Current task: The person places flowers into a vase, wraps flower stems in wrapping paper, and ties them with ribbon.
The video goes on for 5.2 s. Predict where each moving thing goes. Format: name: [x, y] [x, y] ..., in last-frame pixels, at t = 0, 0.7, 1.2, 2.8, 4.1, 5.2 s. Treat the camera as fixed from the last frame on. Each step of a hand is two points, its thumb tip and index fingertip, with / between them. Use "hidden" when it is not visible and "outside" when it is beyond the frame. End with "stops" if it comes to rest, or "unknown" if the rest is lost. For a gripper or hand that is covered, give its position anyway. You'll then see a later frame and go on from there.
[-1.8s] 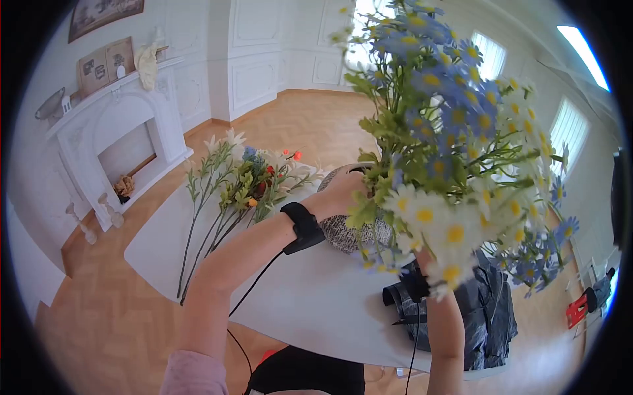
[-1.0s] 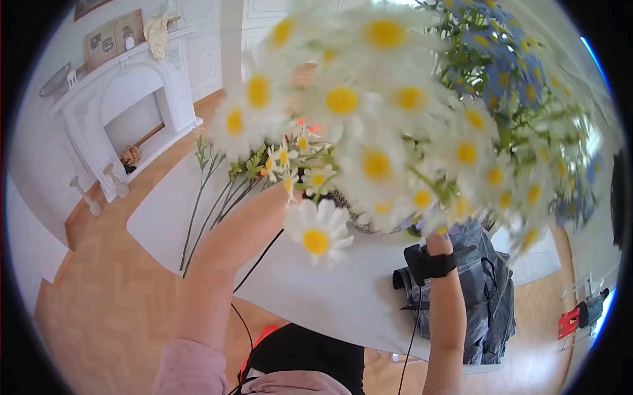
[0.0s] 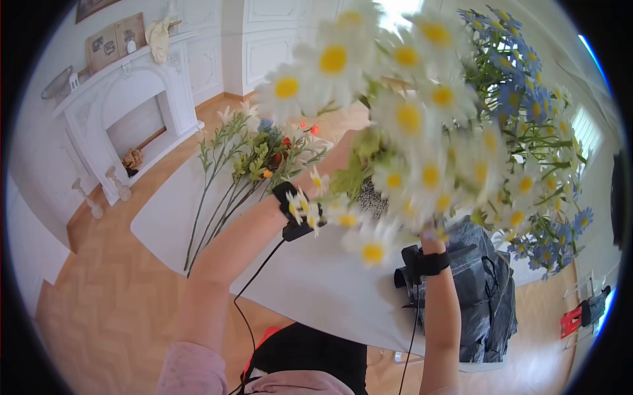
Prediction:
bouquet of white and blue daisies: [455, 138] [441, 148] [430, 165] [456, 160] [440, 156] [405, 167]
white daisy sprig: hidden hidden hidden outside [344, 63] hidden
left hand: [358, 169]/[355, 159] [232, 196]/[231, 191] [244, 197]/[240, 194] [367, 37]/[370, 47] [330, 191]/[326, 182] [239, 219]/[240, 212]
right hand: [422, 182]/[413, 177] [427, 206]/[417, 204] [420, 225]/[415, 221] [426, 198]/[429, 190] [418, 210]/[422, 198] [423, 228]/[425, 213]

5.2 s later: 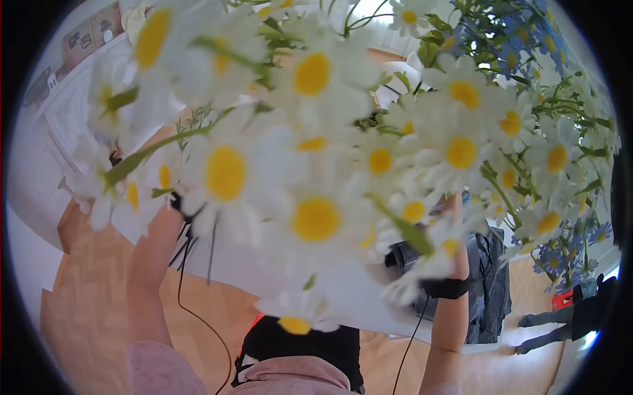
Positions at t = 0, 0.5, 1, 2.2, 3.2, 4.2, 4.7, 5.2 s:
bouquet of white and blue daisies: [396, 138] [427, 147] [428, 123] [378, 182] [431, 187] [274, 113] [313, 63] [407, 58]
blue and white daisy sprig: hidden [164, 1] outside [210, 122] [168, 224] hidden hidden hidden
left hand: [219, 201]/[219, 193] [170, 251]/[171, 242] [232, 224]/[232, 214] [243, 164]/[242, 162] [243, 62]/[261, 57] [277, 97]/[287, 96] [291, 100]/[303, 100] [371, 139]/[369, 122]
right hand: [416, 206]/[418, 189] [415, 191]/[426, 171] [405, 113]/[418, 92] [409, 234]/[410, 218] [350, 244]/[381, 205] [380, 150]/[395, 122] [386, 129]/[397, 114] unknown

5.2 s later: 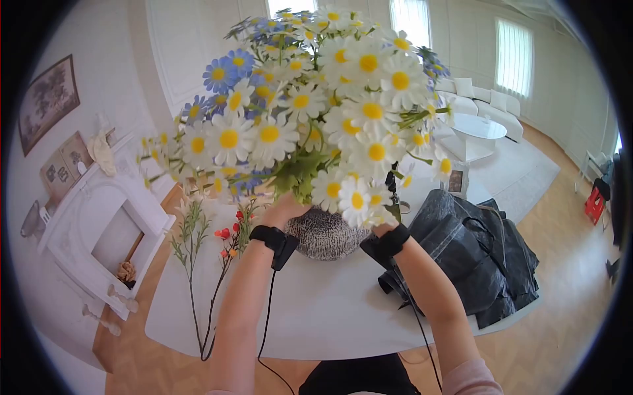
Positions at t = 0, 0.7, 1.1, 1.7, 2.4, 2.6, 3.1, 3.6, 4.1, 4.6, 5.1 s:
bouquet of white and blue daisies: [312, 118] [376, 174] [380, 190] hidden hidden hidden hidden hidden hidden hidden hidden
branch with red and orange blossoms: [229, 245] [229, 245] [229, 245] [229, 245] [227, 247] [223, 240] [215, 214] [173, 211] [138, 207] [103, 88] hidden
left hand: [314, 201]/[309, 187] [301, 231]/[287, 202] [278, 244]/[286, 223] [223, 277]/[218, 276] [225, 288]/[219, 292] [216, 277]/[217, 284] [191, 262]/[191, 272] [174, 277]/[175, 282] [119, 283]/[128, 284] [145, 139]/[163, 140] unknown

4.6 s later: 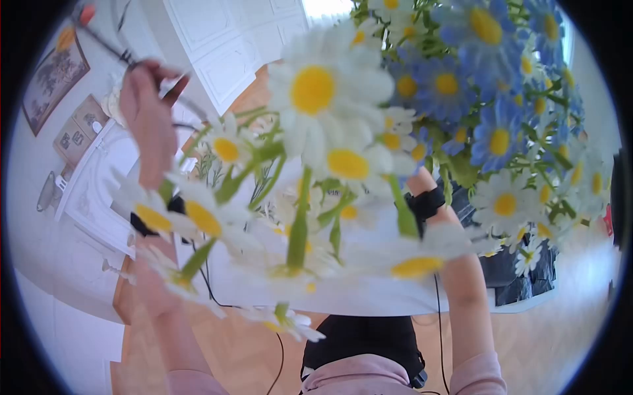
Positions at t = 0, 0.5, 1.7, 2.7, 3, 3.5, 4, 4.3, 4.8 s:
branch with red and orange blossoms: [94, 35] hidden hidden hidden hidden [192, 83] stops

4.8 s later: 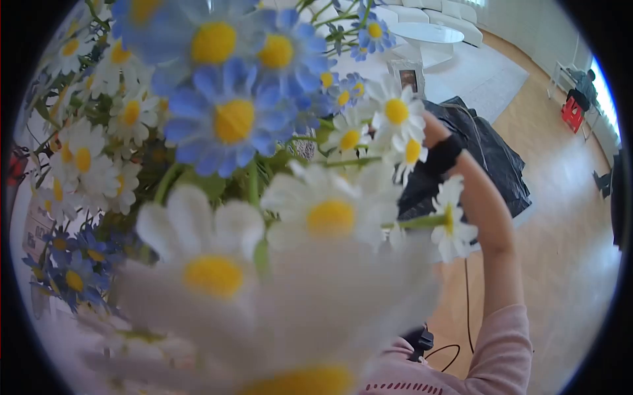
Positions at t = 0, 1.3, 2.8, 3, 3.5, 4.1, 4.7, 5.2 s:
green spray bottle: hidden [309, 362] [252, 311] [315, 282] [207, 275] [224, 277] [152, 351] [455, 157]
left hand: [206, 233]/[200, 222] [184, 250]/[179, 248] [185, 254]/[181, 253] [184, 261]/[180, 260] [187, 259]/[184, 259] [194, 224]/[189, 226] [183, 234]/[178, 236] [183, 234]/[179, 237]
right hand: [353, 129]/[368, 82] outside [262, 328]/[301, 275] [351, 275]/[341, 254] [209, 289]/[211, 260] [242, 308]/[240, 294] [164, 380]/[134, 360] unknown

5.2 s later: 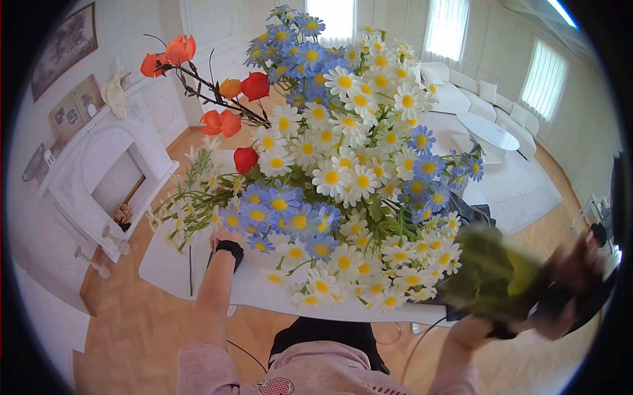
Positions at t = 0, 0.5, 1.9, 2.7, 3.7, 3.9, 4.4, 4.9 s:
green spray bottle: [504, 281] [504, 98] hidden hidden [366, 326] [380, 311] hidden hidden
left hand: [238, 220]/[232, 220] [238, 234]/[236, 236] [235, 240]/[232, 239] [216, 294]/[213, 289] [235, 238]/[230, 233] [241, 237]/[235, 232] [230, 259]/[224, 252] [221, 246]/[216, 237]
right hand: [566, 314]/[599, 256] [507, 91]/[492, 44] [442, 265]/[450, 246] [430, 280]/[438, 260] [355, 338]/[349, 331] [379, 326]/[371, 317] [364, 261]/[355, 248] [344, 289]/[329, 270]

